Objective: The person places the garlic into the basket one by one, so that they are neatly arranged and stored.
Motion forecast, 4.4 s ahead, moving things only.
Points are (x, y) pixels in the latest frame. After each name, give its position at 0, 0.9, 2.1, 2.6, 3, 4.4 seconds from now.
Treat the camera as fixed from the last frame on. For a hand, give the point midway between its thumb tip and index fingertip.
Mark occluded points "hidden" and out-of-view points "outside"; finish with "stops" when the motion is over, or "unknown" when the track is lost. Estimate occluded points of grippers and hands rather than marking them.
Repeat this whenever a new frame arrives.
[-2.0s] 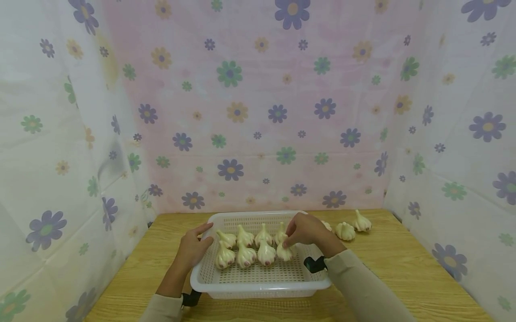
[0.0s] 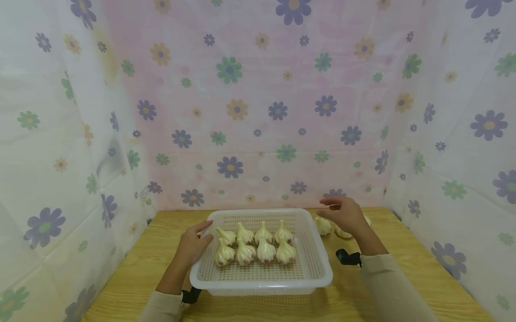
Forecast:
right hand: (324, 208) (352, 214) (351, 228) (350, 228) (352, 228) (352, 223)

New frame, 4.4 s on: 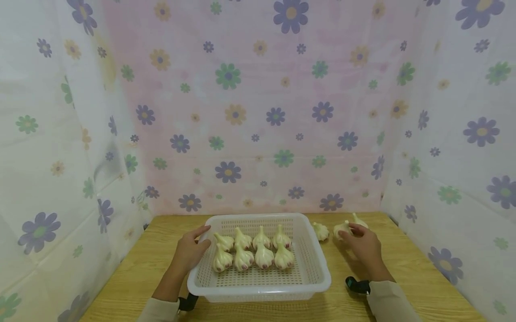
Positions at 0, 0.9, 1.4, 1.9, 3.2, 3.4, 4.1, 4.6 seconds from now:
garlic bulb: (342, 231) (336, 221) (329, 219) (319, 212) (254, 239) (246, 249) (230, 274) (227, 277)
right hand: (349, 227) (345, 220) (338, 217) (327, 210) (258, 237) (251, 245) (238, 271) (232, 276)

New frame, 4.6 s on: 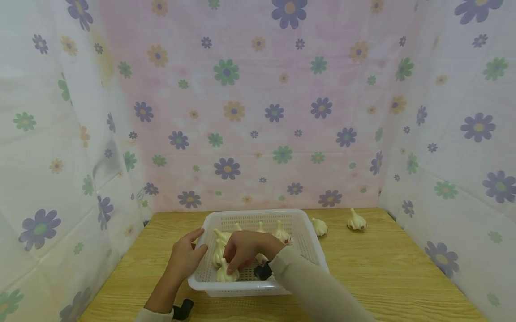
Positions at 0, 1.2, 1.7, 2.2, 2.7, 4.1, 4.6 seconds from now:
right hand: (232, 271) (227, 272) (226, 273) (226, 274) (228, 267) (306, 201) (323, 210)

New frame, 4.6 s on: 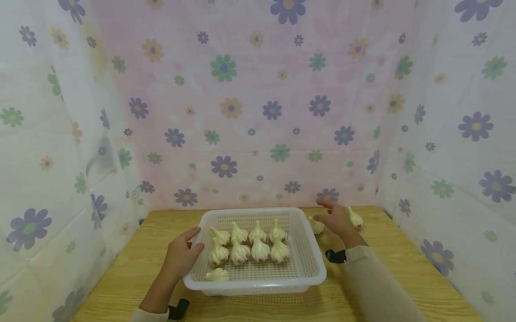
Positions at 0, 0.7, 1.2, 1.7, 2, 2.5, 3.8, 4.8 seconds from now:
garlic bulb: (317, 225) (317, 225) (319, 227) (322, 228) (325, 230) (332, 234) (338, 225) (327, 216)
white plastic basket: (255, 251) (255, 251) (255, 251) (257, 251) (260, 250) (266, 248) stops
left hand: (205, 236) (205, 236) (205, 236) (207, 235) (211, 234) (218, 231) stops
right hand: (321, 209) (315, 222) (320, 223) (324, 225) (328, 228) (335, 232) (345, 220) (335, 210)

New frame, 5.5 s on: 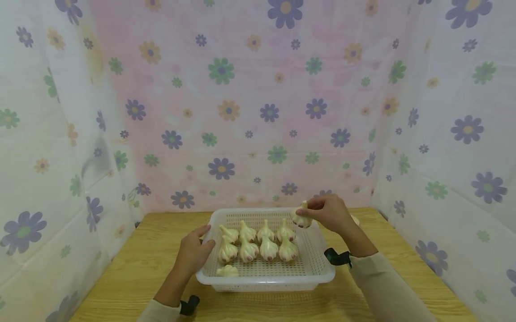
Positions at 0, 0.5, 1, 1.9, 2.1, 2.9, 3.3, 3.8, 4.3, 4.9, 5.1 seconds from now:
garlic bulb: (302, 216) (282, 230) (271, 248) (261, 266) (258, 267) stops
right hand: (305, 213) (292, 230) (277, 246) (267, 264) (267, 263) (258, 271) (261, 271) (261, 265) (277, 242) (299, 217) (308, 209)

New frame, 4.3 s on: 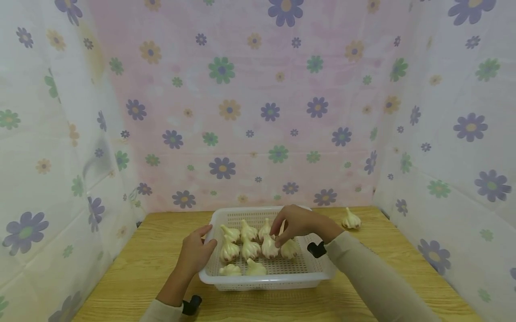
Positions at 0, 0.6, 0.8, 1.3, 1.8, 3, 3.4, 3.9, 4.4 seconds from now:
garlic bulb: (351, 220) (351, 220) (351, 220) (351, 220) (351, 220) (349, 224) (349, 226) (348, 231) (351, 234)
right hand: (279, 242) (300, 217) (309, 209) (330, 201) (350, 210) (355, 224) (356, 226) (355, 231) (356, 232)

